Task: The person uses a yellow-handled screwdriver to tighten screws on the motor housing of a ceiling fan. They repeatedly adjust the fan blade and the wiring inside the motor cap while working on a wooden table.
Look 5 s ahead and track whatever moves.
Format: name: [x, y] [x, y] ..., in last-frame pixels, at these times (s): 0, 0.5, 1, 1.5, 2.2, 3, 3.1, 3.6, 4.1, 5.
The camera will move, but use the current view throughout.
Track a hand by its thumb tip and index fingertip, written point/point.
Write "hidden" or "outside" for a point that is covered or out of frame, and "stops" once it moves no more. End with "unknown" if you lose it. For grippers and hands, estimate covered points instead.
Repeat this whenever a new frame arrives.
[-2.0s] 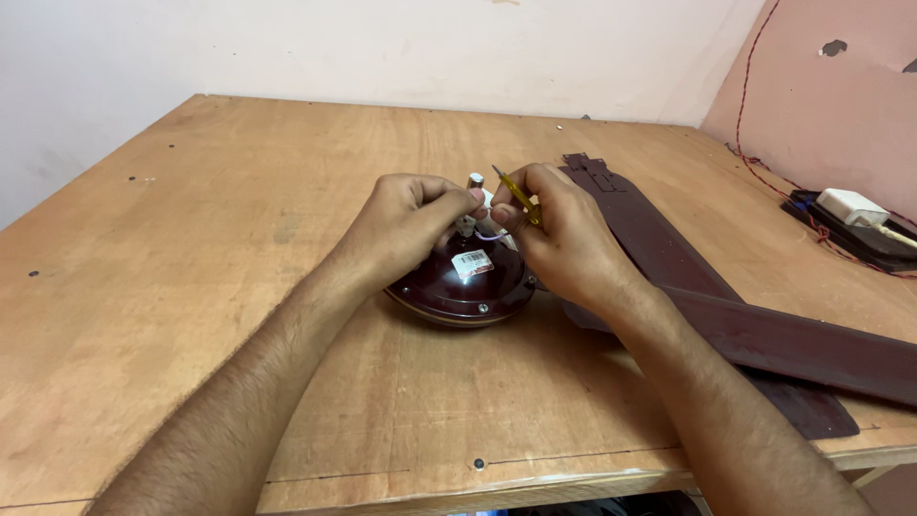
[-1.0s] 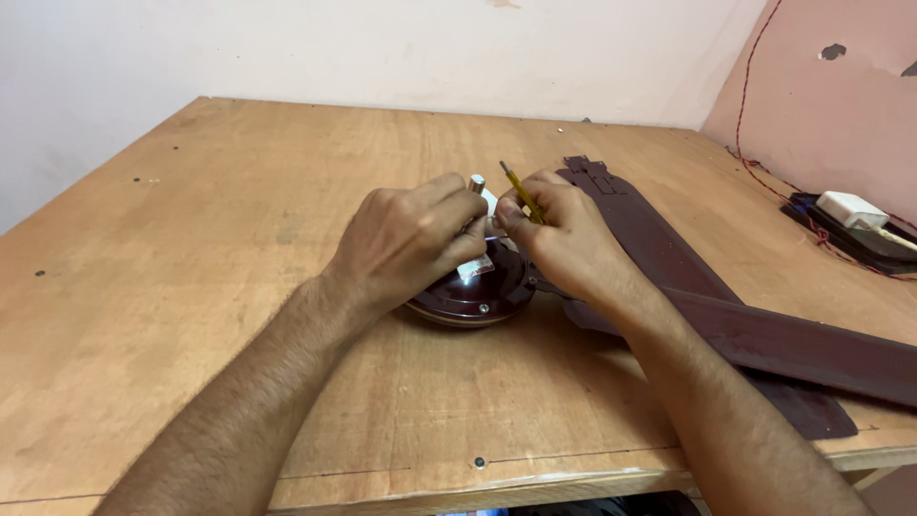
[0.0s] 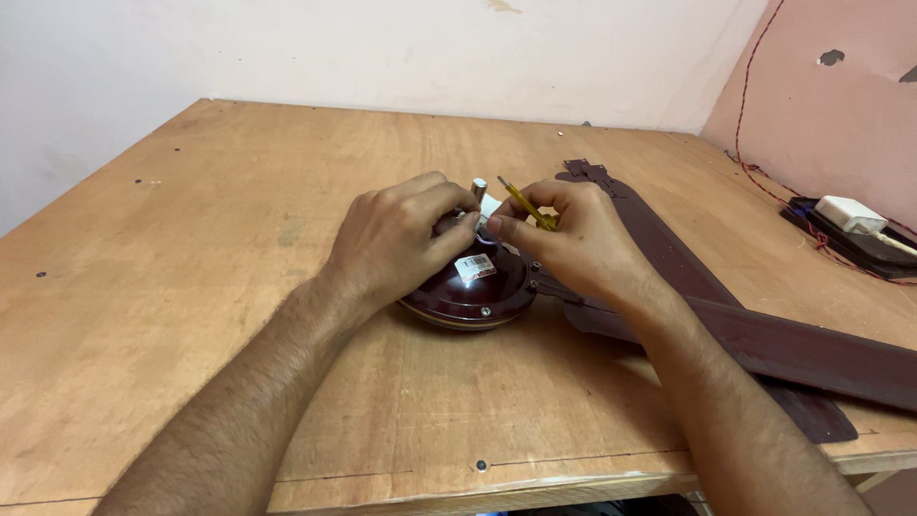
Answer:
yellow-handled screwdriver: [533, 211] [522, 220] [522, 221] [521, 222] [523, 210] [559, 180] [562, 158] [532, 202] [556, 213] [567, 217]
left hand: [474, 220]/[464, 210] [464, 239]/[461, 213] [463, 241]/[464, 216] [467, 242]/[464, 217] [475, 242]/[467, 221] [479, 241]/[476, 199] [480, 239]/[475, 195] [481, 249]/[490, 164] [483, 236]/[468, 179] [475, 231]/[466, 187]
right hand: [492, 225]/[507, 220] [502, 236]/[512, 221] [496, 234]/[509, 225] [497, 234]/[510, 224] [492, 231]/[500, 220] [519, 174]/[535, 180] [549, 166]/[548, 183] [513, 206]/[516, 175] [552, 228]/[556, 201] [545, 216]/[564, 200]

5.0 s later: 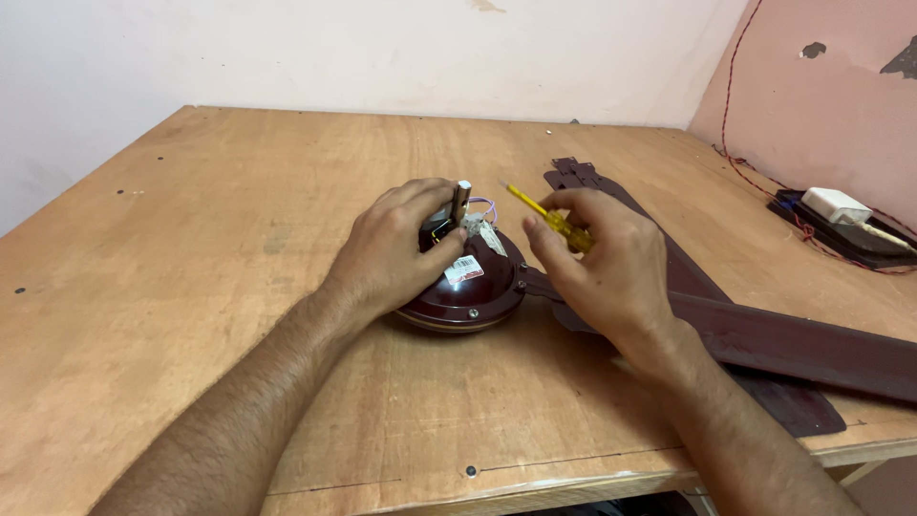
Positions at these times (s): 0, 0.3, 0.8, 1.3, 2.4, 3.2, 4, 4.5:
yellow-handled screwdriver: [553, 219] [529, 195] [516, 218] [510, 210] [510, 213] [529, 252] [532, 251] [526, 242]
left hand: [463, 235]/[452, 191] [468, 241]/[453, 185] [461, 242]/[456, 195] [463, 239]/[459, 197] [462, 239]/[456, 220] [469, 239]/[465, 208] stops
right hand: [530, 218]/[549, 202] [513, 208]/[511, 199] [497, 234]/[493, 230] [489, 227]/[486, 224] [491, 226]/[489, 219] [526, 265]/[528, 235] [527, 261]/[534, 238] [526, 254]/[534, 235]

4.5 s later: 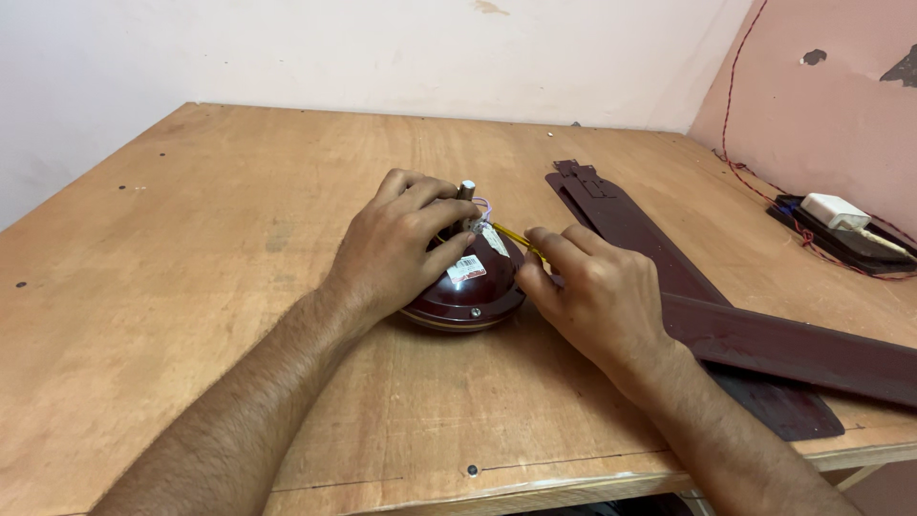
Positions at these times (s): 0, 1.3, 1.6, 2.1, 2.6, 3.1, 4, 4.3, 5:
yellow-handled screwdriver: [526, 244] [504, 234] [528, 254] [505, 232] [537, 241] [530, 239] [532, 242] [514, 231] [532, 239]
left hand: [472, 238]/[468, 210] [472, 236]/[468, 205] [473, 234]/[470, 204] [471, 235]/[468, 209] [468, 236]/[467, 209] [467, 242]/[467, 210] [471, 243]/[473, 179] stops
right hand: [525, 256]/[533, 237] [517, 240]/[531, 219] [528, 254]/[525, 237] [516, 239]/[534, 234] [519, 244]/[552, 250] [518, 246]/[542, 236] [530, 249]/[536, 226] [526, 244]/[541, 231] [529, 246]/[539, 223]

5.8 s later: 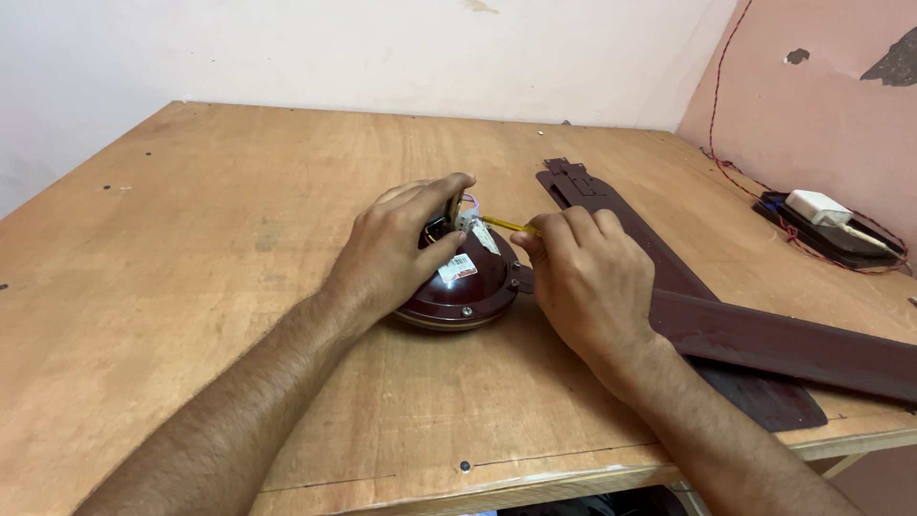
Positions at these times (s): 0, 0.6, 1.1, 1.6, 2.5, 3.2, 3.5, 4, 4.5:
yellow-handled screwdriver: [523, 229] [521, 231] [527, 235] [521, 233] [513, 235] [522, 232] [512, 243] [490, 301] [495, 298]
left hand: [464, 240]/[467, 178] [465, 238]/[469, 178] [465, 238]/[467, 176] [467, 236]/[467, 174] [466, 238]/[470, 177] [462, 248]/[471, 179] [458, 242]/[473, 173] [442, 234]/[468, 166] [444, 238]/[466, 172]
right hand: [522, 233]/[541, 234] [523, 239]/[540, 241] [535, 245]/[533, 226] [522, 239]/[530, 229] [525, 220]/[518, 266] [513, 252]/[523, 227] [493, 235]/[489, 221] [490, 249]/[479, 237] [492, 253]/[488, 242]

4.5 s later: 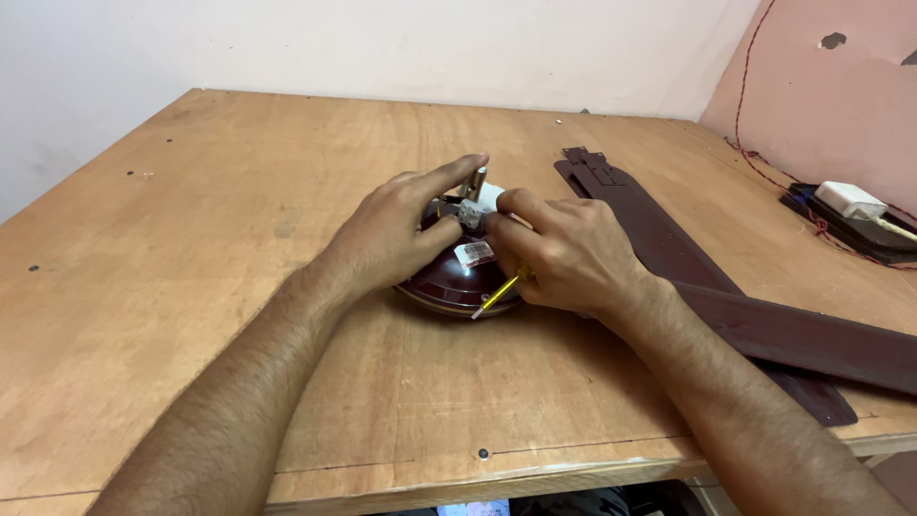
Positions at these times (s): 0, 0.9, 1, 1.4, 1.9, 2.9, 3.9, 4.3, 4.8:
yellow-handled screwdriver: [507, 285] [537, 230] [541, 224] [561, 203] [552, 198] [549, 191] [549, 188] [556, 186] [559, 185]
left hand: [456, 224]/[478, 157] [454, 223]/[479, 155] [455, 223]/[480, 156] [455, 236]/[481, 152] [456, 236]/[478, 155] [476, 222]/[480, 154] [443, 152]/[466, 174] [453, 158]/[466, 182] [470, 160]/[472, 205]
right hand: [505, 239]/[501, 228] [511, 230]/[512, 208] [507, 231]/[511, 215] [519, 204]/[519, 198] [512, 197]/[514, 235] [511, 198]/[511, 230] [500, 210]/[507, 221] [495, 210]/[515, 209] [509, 199]/[514, 213]

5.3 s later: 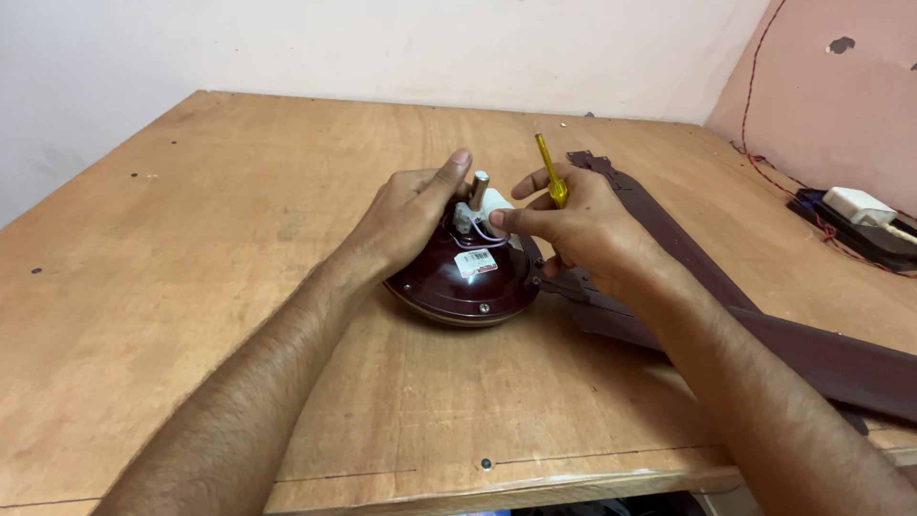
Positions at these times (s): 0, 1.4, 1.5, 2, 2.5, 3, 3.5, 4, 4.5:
yellow-handled screwdriver: [553, 178] [477, 267] [478, 266] [497, 258] [498, 263] [508, 258] stops
left hand: [456, 156]/[475, 211] [452, 155]/[465, 206] [453, 157]/[465, 210] [466, 172]/[463, 204] [466, 170]/[462, 212] [466, 171]/[459, 207] [471, 182]/[473, 184] [482, 199]/[473, 190] [489, 207]/[472, 192]
right hand: [497, 219]/[520, 199] [489, 252]/[502, 257] [492, 251]/[510, 261] [508, 271]/[492, 251] [502, 270]/[483, 249] [497, 255]/[502, 239] [536, 247]/[519, 244] [529, 241]/[525, 240] [532, 231]/[520, 225]

